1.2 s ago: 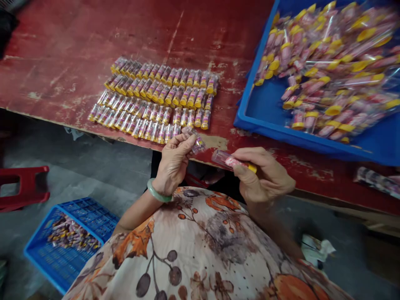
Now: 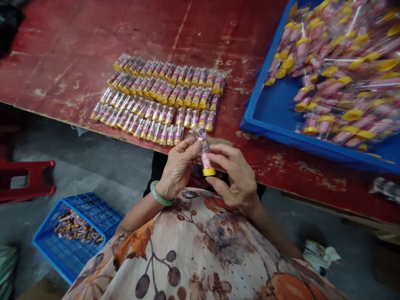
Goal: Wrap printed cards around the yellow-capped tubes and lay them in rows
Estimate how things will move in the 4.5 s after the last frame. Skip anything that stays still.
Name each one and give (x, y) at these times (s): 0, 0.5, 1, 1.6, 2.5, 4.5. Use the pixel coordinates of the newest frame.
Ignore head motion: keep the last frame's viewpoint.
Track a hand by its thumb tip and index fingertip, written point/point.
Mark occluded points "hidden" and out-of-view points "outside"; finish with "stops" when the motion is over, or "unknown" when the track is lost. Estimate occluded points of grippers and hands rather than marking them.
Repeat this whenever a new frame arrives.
yellow-capped pink tube: (206, 158) (212, 148) (216, 148) (214, 147) (210, 117) (211, 117)
printed card sleeve: (202, 140) (210, 144) (214, 146) (213, 146) (210, 116) (211, 116)
left hand: (203, 142)/(200, 142) (213, 150)/(211, 146) (220, 155)/(217, 151) (220, 158)/(214, 153) (192, 131)/(190, 120) (215, 149)/(218, 142)
right hand: (206, 175)/(209, 156) (222, 162)/(221, 156) (229, 161)/(227, 162) (224, 164)/(221, 164) (202, 107)/(210, 103) (302, 67)/(306, 43)

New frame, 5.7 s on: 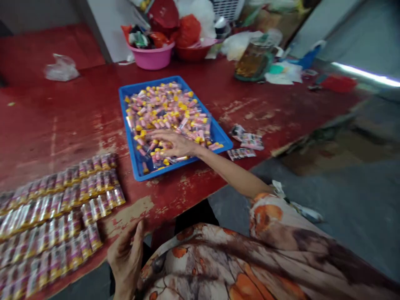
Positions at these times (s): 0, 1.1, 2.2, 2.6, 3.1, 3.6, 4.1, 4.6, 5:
stack of printed cards: (241, 153) (206, 180) (203, 185) (201, 186) (203, 186) (202, 181) stops
small bunch of printed cards: hidden hidden hidden hidden hidden hidden (216, 192) (216, 206) (174, 218)
left hand: (143, 227)/(141, 222) (188, 201)/(186, 193) (196, 185)/(198, 179) (195, 186)/(199, 180) (205, 194)/(198, 177) (205, 191)/(200, 177) (207, 190)/(205, 180) (187, 191)/(189, 186) (167, 223)/(175, 221)
right hand: (162, 156)/(152, 140) (208, 188)/(206, 176) (210, 194)/(201, 189) (211, 193)/(198, 193) (208, 193)/(200, 190) (210, 189)/(206, 190) (225, 193)/(216, 197) (229, 206)/(217, 206) (183, 201)/(171, 200)

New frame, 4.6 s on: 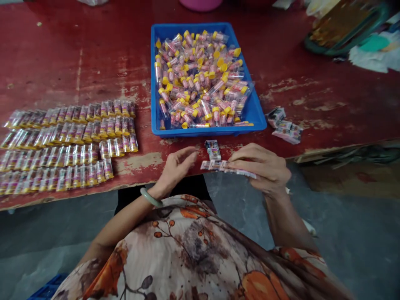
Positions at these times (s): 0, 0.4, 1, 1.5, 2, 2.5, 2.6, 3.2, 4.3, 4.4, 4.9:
small bunch of printed cards: (226, 168) (180, 168) (159, 173) (156, 161) (143, 152) (138, 157) (138, 158) (130, 160) (127, 159) (127, 159) (127, 166)
yellow-capped pink tube: hidden hidden hidden hidden hidden (179, 150) (171, 156) (165, 157) (159, 167) (161, 166) (159, 176)
left hand: (198, 151)/(200, 150) (173, 170)/(179, 172) (156, 168)/(166, 172) (142, 168)/(155, 156) (154, 153)/(157, 155) (152, 156)/(152, 155) (153, 156)/(153, 156) (142, 154)/(144, 153) unknown
right hand: (242, 171)/(227, 169) (194, 155)/(182, 151) (158, 159)/(153, 152) (159, 163)/(166, 163) (191, 112)/(188, 111) (173, 154)/(176, 145) (162, 165)/(166, 152) (160, 163)/(159, 152) (157, 173)/(155, 161) (161, 173)/(158, 163) (165, 183)/(155, 174)

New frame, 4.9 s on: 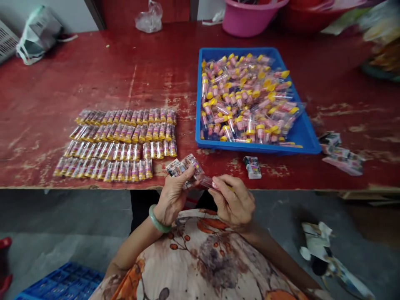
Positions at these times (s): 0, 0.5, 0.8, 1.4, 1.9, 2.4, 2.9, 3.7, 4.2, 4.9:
small bunch of printed cards: (177, 168) (176, 170) (176, 171) (176, 176) (175, 181) (175, 185) (173, 185) (136, 182) (137, 182) (142, 171)
yellow-capped pink tube: (211, 183) (206, 182) (207, 184) (195, 177) (196, 179) (197, 183) (194, 181) (170, 153) (174, 150) (174, 150)
printed card sleeve: (193, 167) (194, 169) (193, 169) (193, 173) (195, 178) (196, 182) (193, 180) (169, 152) (173, 149) (173, 149)
left hand: (195, 167)/(191, 165) (194, 168)/(190, 166) (193, 169)/(190, 167) (192, 181)/(191, 176) (194, 188)/(191, 183) (194, 195)/(192, 187) (192, 194)/(189, 187) (143, 176)/(153, 179) (141, 179)/(150, 180) (153, 169)/(153, 169)
right hand: (213, 191)/(212, 180) (204, 191)/(204, 182) (202, 190)/(201, 181) (200, 190)/(198, 181) (201, 192)/(196, 187) (202, 196)/(196, 194) (199, 196)/(192, 194) (160, 149)/(166, 144) (181, 131)/(188, 128) unknown

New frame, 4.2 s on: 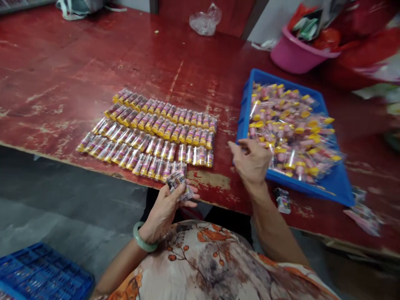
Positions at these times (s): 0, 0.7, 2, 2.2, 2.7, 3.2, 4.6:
small bunch of printed cards: (179, 184) (189, 174) (192, 182) (192, 182) (205, 185) (209, 188) (213, 201)
yellow-capped pink tube: hidden hidden (242, 211) (246, 217) (248, 219) (235, 205) (235, 206)
printed card sleeve: hidden (202, 178) (210, 183) (212, 186) (222, 189) (226, 189) (233, 204)
left hand: (188, 182)/(192, 185) (203, 175)/(199, 174) (214, 182)/(207, 178) (215, 181)/(209, 179) (226, 182)/(219, 181) (232, 190)/(221, 185) (240, 214)/(228, 201)

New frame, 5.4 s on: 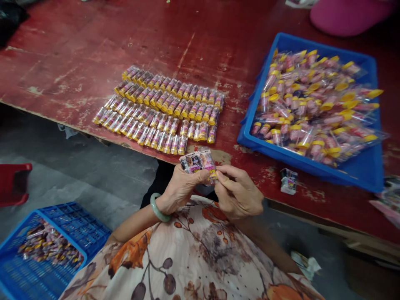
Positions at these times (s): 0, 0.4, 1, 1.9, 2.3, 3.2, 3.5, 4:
small bunch of printed cards: (191, 163) (186, 159) (118, 154) (126, 155) (172, 150) (180, 150) (177, 149) (177, 150)
yellow-capped pink tube: (209, 164) (203, 163) (133, 118) hidden hidden hidden hidden hidden
printed card sleeve: (208, 163) (202, 161) (133, 117) hidden hidden hidden hidden hidden
left hand: (211, 171)/(207, 165) (204, 166)/(203, 161) (130, 147)/(139, 149) (133, 150)/(139, 152) (184, 150)/(185, 152) (198, 155)/(193, 146) (194, 157)/(189, 148) (198, 158)/(192, 148)
right hand: (218, 178)/(212, 174) (217, 175)/(214, 164) (125, 106)/(131, 108) unknown

